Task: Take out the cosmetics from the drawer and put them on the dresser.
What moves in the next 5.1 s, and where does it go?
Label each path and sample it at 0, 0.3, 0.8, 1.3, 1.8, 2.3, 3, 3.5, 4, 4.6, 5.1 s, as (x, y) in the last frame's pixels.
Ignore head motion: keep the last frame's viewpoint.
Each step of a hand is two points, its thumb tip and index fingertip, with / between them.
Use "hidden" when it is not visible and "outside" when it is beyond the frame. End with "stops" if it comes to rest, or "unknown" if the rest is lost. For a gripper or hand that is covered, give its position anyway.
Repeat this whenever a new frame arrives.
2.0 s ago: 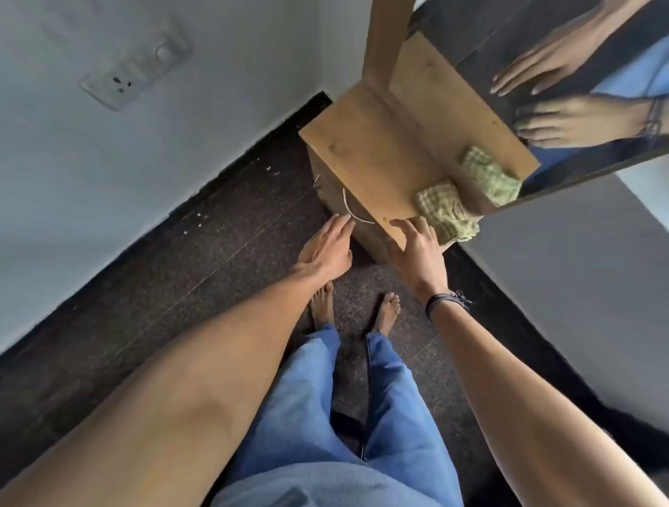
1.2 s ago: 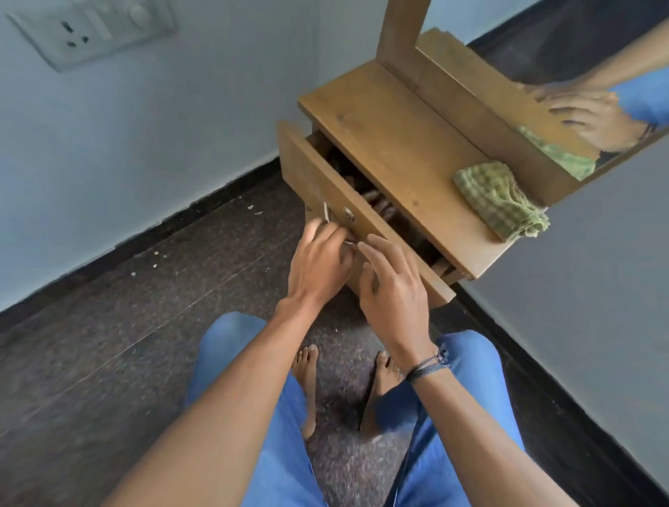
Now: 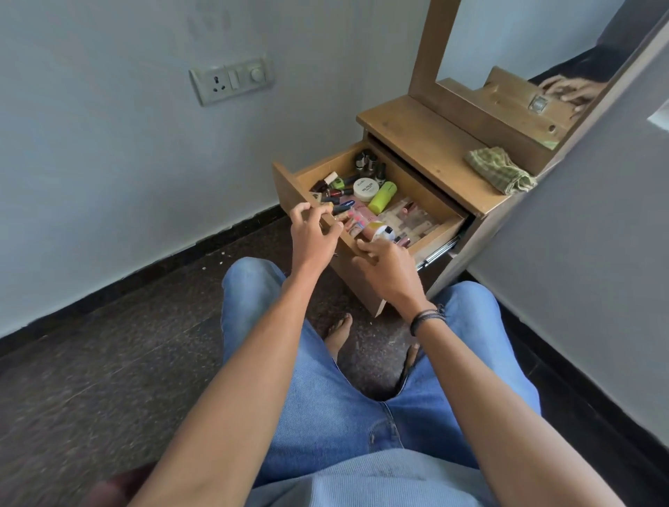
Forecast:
clear plastic makeup palette: (409, 220) (409, 220) (409, 220) (409, 220) (409, 220) (409, 220) (409, 220) (409, 220) (398, 219) (403, 212) (407, 178)
clear glass perfume bottle: (385, 235) (385, 235) (386, 232) (390, 224) (384, 214) (386, 216) (382, 221) (378, 230) stops
metallic pink perfume cap: (406, 208) (406, 208) (406, 208) (406, 208) (404, 201) (403, 193) (388, 214) (382, 229) stops
left hand: (341, 224)/(335, 214) (345, 226)/(346, 217) (371, 236)/(370, 231) (375, 243)/(371, 243) (386, 223)/(371, 231) (387, 224)/(371, 223) (382, 229)/(371, 222) (379, 237)/(368, 233) (374, 241)/(368, 234) (374, 243)/(370, 223) (376, 238)/(370, 217)
right hand: (357, 257)/(356, 244) (404, 241)/(399, 240) (400, 241)/(392, 227) (411, 239)/(404, 228) (414, 219)/(405, 210) (409, 187)/(407, 186) (387, 214)/(389, 210) (415, 225)/(409, 211) (410, 226)/(386, 207) (405, 212)/(390, 194) (410, 169)/(400, 158)

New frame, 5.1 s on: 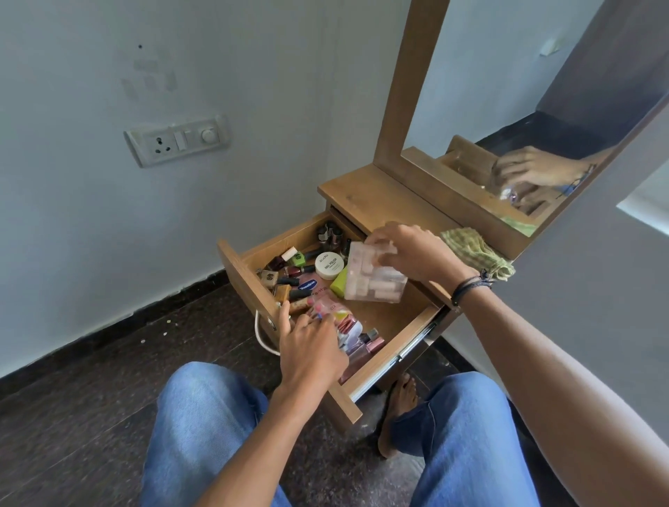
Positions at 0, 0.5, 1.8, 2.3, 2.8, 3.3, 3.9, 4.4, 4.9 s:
clear plastic makeup palette: (374, 274) (394, 216) (393, 181) (389, 183) (381, 188) stops
pink Vaseline lotion tube: (327, 305) (327, 305) (327, 305) (327, 305) (327, 305) (327, 305) (331, 296) (349, 271) (383, 201)
left hand: (341, 340)/(333, 310) (329, 327)/(329, 288) (361, 175)/(356, 174) (344, 185)/(354, 176) (307, 270)/(316, 261) (310, 281)/(310, 268) (311, 281)/(306, 272) (310, 280)/(310, 261) (351, 220)/(348, 196)
right hand: (378, 257)/(367, 242) (413, 204)/(417, 206) (387, 215)/(391, 193) (389, 209)/(389, 191) (397, 220)/(388, 206) (339, 306)/(339, 304) (334, 322)/(340, 293) (358, 276)/(366, 260) (403, 211)/(412, 198)

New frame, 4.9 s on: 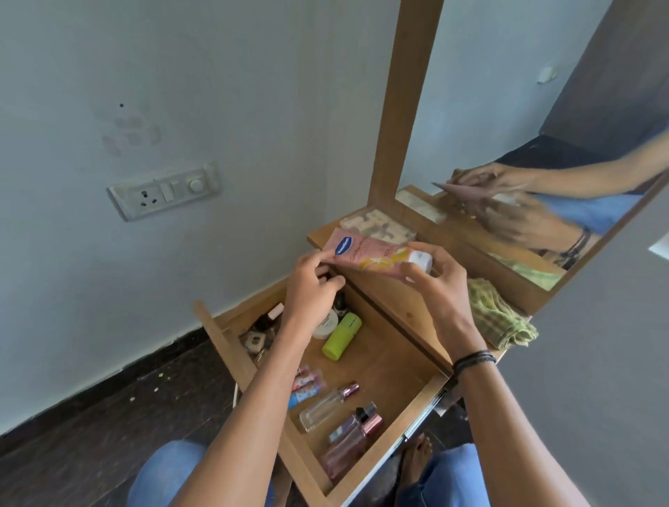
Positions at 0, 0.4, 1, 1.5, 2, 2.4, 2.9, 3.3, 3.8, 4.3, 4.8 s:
pink Vaseline lotion tube: (374, 255) (390, 228) (397, 225) (391, 224) stops
round white cream jar: (326, 324) (326, 324) (326, 324) (326, 324) (326, 324) (317, 322) (313, 322) (336, 304) (407, 276) (414, 266) (420, 259)
left hand: (340, 277)/(336, 250) (376, 240)/(360, 212) (382, 224)/(366, 203) (312, 270)/(299, 246) (299, 326)/(289, 302) (297, 327)/(287, 305) (296, 326)/(288, 304) (283, 322)/(287, 300) (306, 328)/(301, 313) (312, 332)/(306, 316) (345, 344)/(336, 320)
right hand: (397, 267)/(407, 251) (407, 241)/(426, 229) (420, 246)/(436, 223) (414, 252)/(432, 229) (387, 264)/(383, 253) (326, 329)/(325, 309) (316, 329)/(319, 316) (325, 317)/(338, 293) (398, 283)/(411, 268) (423, 280)/(420, 275) (418, 280)/(415, 277)

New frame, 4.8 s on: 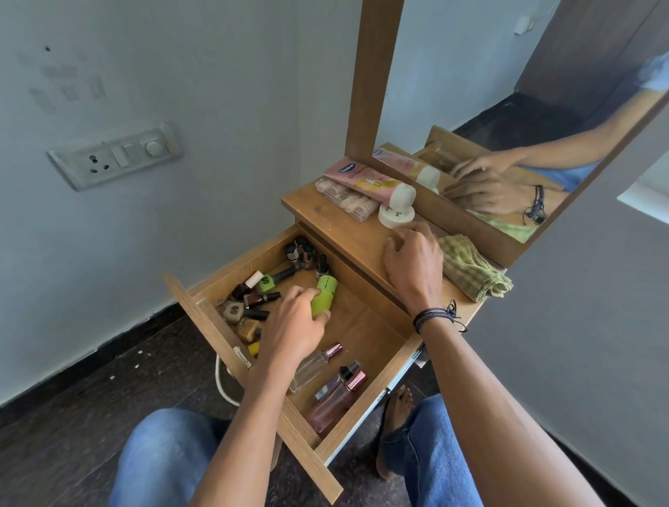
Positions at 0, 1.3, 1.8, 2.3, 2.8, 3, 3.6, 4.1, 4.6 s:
lime green cylindrical bottle: (324, 295) (313, 298) (298, 262) (328, 259) (381, 217) (380, 216) (383, 204) stops
left hand: (326, 307)/(316, 285) (319, 308)/(317, 285) (304, 265)/(297, 248) (323, 266)/(308, 234) (322, 277)/(324, 255) (321, 289)/(325, 274) (324, 299)/(323, 291) (321, 303)/(319, 294) (248, 308)/(250, 286)
right hand: (398, 239)/(395, 237) (387, 239)/(387, 242) (345, 277)/(340, 250) (335, 281)/(344, 252) (370, 236)/(385, 227) (372, 235)/(385, 230) (381, 238)/(381, 244) (382, 238)/(376, 232) (359, 255)/(357, 259)

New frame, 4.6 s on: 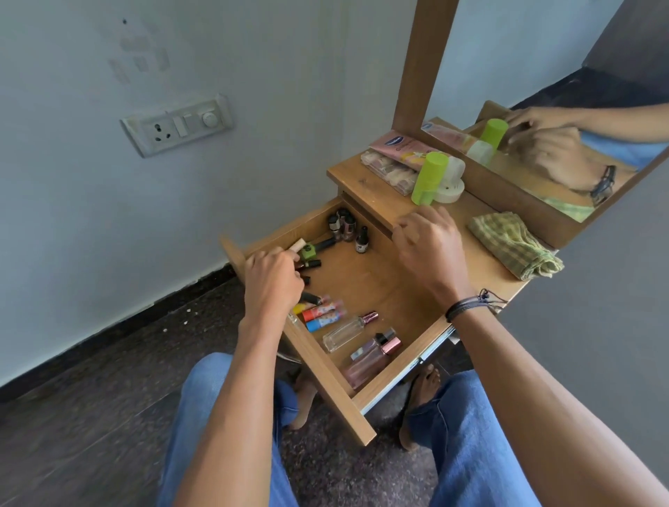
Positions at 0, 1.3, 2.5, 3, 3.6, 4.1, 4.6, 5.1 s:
orange nail polish bottle: (305, 298) (341, 278) (392, 192) (374, 175) (360, 163) stops
left hand: (292, 271)/(294, 251) (336, 292)/(333, 268) (356, 308)/(351, 281) (360, 335)/(355, 309) (357, 324)/(352, 302) (273, 267)/(274, 252) (288, 280)/(289, 277) (309, 286)/(301, 270)
right hand: (403, 225)/(400, 230) (356, 262)/(356, 261) (389, 189)/(395, 187) (375, 169)/(386, 174) (362, 156)/(371, 173) (309, 240)/(309, 236) (327, 270)/(313, 248) (331, 263)/(325, 254)

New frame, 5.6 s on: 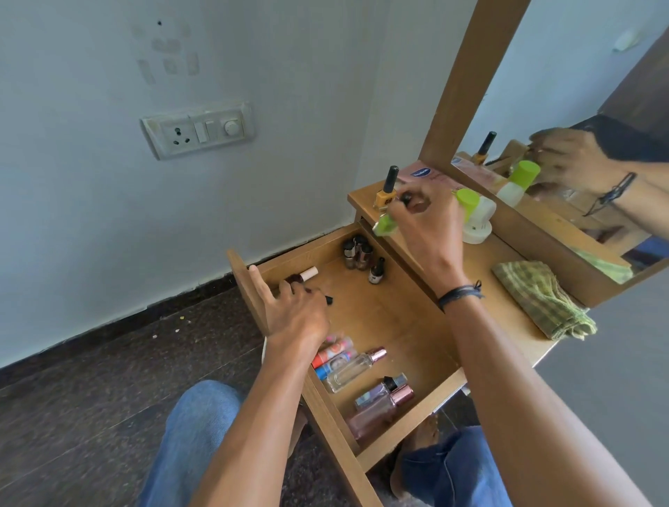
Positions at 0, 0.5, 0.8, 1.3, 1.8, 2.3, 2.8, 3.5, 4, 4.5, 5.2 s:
green nail polish bottle: (387, 222) (398, 209) stops
dark red nail polish bottle: (316, 294) (316, 294) (316, 294) (316, 294) (332, 295) (404, 221) (412, 219) (410, 213) stops
beige nail polish bottle: (326, 300) (324, 293) (327, 293) hidden hidden hidden (325, 305) (385, 247) (419, 227) stops
left hand: (325, 317)/(310, 297) (332, 324)/(314, 300) (332, 327)/(318, 295) (300, 301)/(300, 298) (304, 311)/(303, 299) (310, 319)/(311, 302) (317, 304)/(319, 292) (365, 242)/(377, 230) (398, 223)/(401, 200) (325, 321)/(334, 297) (343, 338)/(336, 328)
right hand: (395, 202)/(392, 197) (405, 193)/(406, 182) (406, 197)/(407, 176) (341, 278)/(334, 274) (338, 299)/(332, 291) (404, 217)/(408, 196) (418, 211)/(424, 197) (406, 248)/(405, 226) (404, 232)/(416, 218) (416, 230)/(432, 217) (384, 363)/(374, 344)

